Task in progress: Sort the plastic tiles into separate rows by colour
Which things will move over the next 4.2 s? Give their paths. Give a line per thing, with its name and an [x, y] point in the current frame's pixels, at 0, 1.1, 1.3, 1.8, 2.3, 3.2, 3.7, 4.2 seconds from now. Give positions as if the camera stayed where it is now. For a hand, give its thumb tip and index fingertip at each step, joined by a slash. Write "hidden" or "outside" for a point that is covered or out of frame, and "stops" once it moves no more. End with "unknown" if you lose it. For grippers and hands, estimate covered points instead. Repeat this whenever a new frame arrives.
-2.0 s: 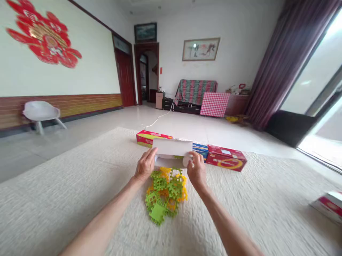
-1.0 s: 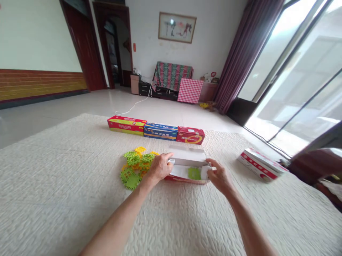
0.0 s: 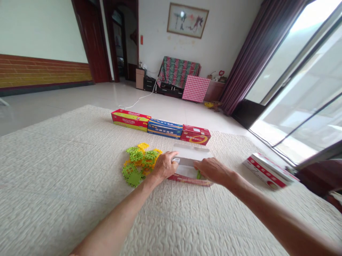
red cardboard box with yellow ring: [190, 171] [192, 171] [192, 171] [196, 172] [199, 174] [199, 175] [200, 175] [202, 176]
left hand: [173, 161]/[179, 153] [159, 147]/[164, 143] [164, 156]/[167, 151] [178, 158]/[175, 151] [178, 161]/[180, 154] [182, 161]/[183, 156] [184, 166]/[184, 159] [184, 164]/[186, 163]
right hand: [201, 168]/[199, 172] [231, 163]/[231, 159] [230, 172]/[224, 169] [222, 176]/[220, 169] [222, 181]/[224, 166] [218, 179]/[217, 171] [220, 180]/[218, 173] [221, 180]/[219, 174]

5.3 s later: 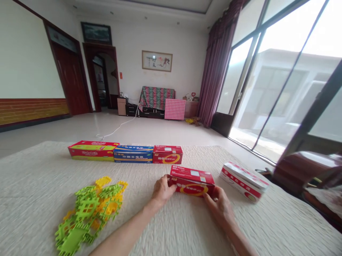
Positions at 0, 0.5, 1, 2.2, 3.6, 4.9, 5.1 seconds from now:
red cardboard box with yellow ring: [191, 181] [203, 165] [203, 161] stops
red cardboard box with yellow ring: [168, 154] [168, 154] [168, 154] [175, 161] [153, 237] [152, 246] [152, 246]
left hand: [176, 185]/[174, 179] [187, 167]/[185, 165] [188, 164]/[187, 165] [172, 162]/[172, 158] [135, 246]/[144, 222] outside/[145, 217] [135, 255]/[146, 217]
right hand: [205, 191]/[210, 188] [211, 173]/[216, 169] [202, 174]/[201, 169] [183, 166]/[188, 159] [182, 241]/[183, 210] [182, 249]/[181, 213] [182, 250]/[180, 215]

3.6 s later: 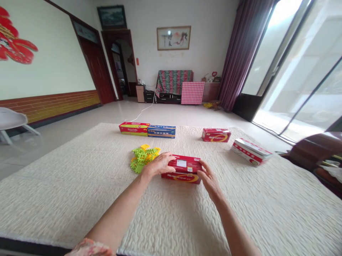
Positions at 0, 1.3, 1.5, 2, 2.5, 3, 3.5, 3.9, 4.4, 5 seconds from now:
left hand: [173, 170]/[176, 162] [174, 173]/[177, 160] [174, 172]/[177, 160] [175, 167]/[177, 161] [176, 151]/[176, 147] [173, 140]/[172, 143] [170, 151]/[172, 152] [166, 160]/[168, 161] [159, 160]/[163, 164] [162, 162]/[166, 159]
right hand: [198, 169]/[199, 160] [198, 172]/[198, 160] [198, 173]/[198, 161] [200, 170]/[197, 163] [196, 168]/[203, 157] [197, 167]/[199, 161] [208, 168]/[205, 164] [200, 169]/[200, 168] [202, 173]/[197, 162] [200, 170]/[197, 162]

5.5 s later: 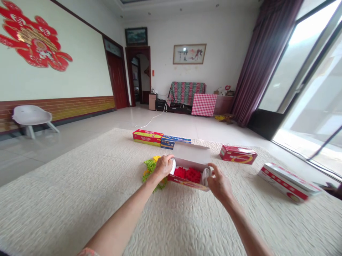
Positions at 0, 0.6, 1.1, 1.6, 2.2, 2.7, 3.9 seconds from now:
red cardboard box with yellow ring: [190, 171] [187, 159] [177, 149] [173, 141] [186, 148] [216, 192] [216, 193]
bunch of red plastic tiles: [188, 174] [182, 164] [175, 156] [169, 161] [174, 165] stops
left hand: [170, 160]/[174, 156] [170, 155]/[174, 149] [162, 148]/[165, 143] [158, 143]/[160, 138] [168, 146]/[172, 140] [188, 169]/[189, 167] [196, 175]/[193, 162]
right hand: [212, 177]/[208, 164] [201, 164]/[204, 158] [190, 154]/[192, 150] [184, 148]/[186, 144] [199, 153]/[202, 148] [252, 190]/[252, 189] [240, 196]/[246, 184]

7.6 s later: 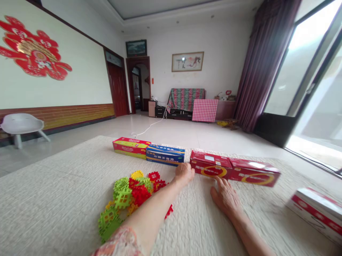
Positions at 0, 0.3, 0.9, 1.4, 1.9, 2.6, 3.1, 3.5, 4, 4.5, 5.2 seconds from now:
long blue cardboard box: [165, 155] [165, 155] [166, 156] [166, 157] [189, 183] [221, 248] [224, 252] [226, 255] outside outside outside
left hand: [193, 169]/[191, 171] [172, 156]/[175, 153] [146, 152]/[147, 147] [146, 152]/[148, 149] [156, 169]/[159, 163] [180, 231]/[180, 210] [176, 235]/[187, 201] [177, 241]/[188, 202] [184, 233]/[187, 201] [181, 199]/[182, 196] [183, 210]/[191, 211]
right hand: [215, 186]/[213, 176] [214, 186]/[211, 177] [178, 167]/[184, 155] [177, 169]/[183, 156] [211, 204]/[223, 191] outside outside/[284, 248] outside/[289, 252] outside outside outside

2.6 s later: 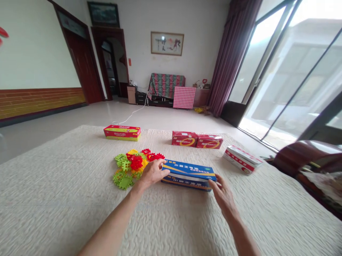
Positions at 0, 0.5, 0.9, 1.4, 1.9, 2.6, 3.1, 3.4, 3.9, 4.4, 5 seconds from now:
long blue cardboard box: [188, 175] [189, 176] [189, 177] [191, 179] [192, 182] [190, 184] [191, 185] [192, 185] [191, 186] [192, 187] [170, 153]
bunch of blue plastic tiles: hidden hidden hidden [189, 182] [189, 182] [189, 182] [189, 182] [189, 182] [189, 182] [191, 187] [165, 155]
left hand: [168, 171]/[167, 163] [166, 173]/[171, 158] [166, 174]/[172, 158] [170, 170]/[171, 158] [168, 157]/[168, 157] [169, 162]/[173, 163] [171, 167]/[174, 156] [161, 164]/[163, 165] [165, 169]/[170, 165] [166, 171]/[171, 164] [146, 147]/[152, 139]
right hand: [211, 179]/[212, 174] [212, 181]/[214, 168] [213, 181]/[215, 169] [216, 174]/[213, 172] [220, 173]/[215, 179] [214, 178]/[211, 176] [217, 181]/[218, 174] [225, 185]/[227, 182] [218, 187]/[215, 177] [215, 188]/[217, 182] [190, 155]/[193, 151]

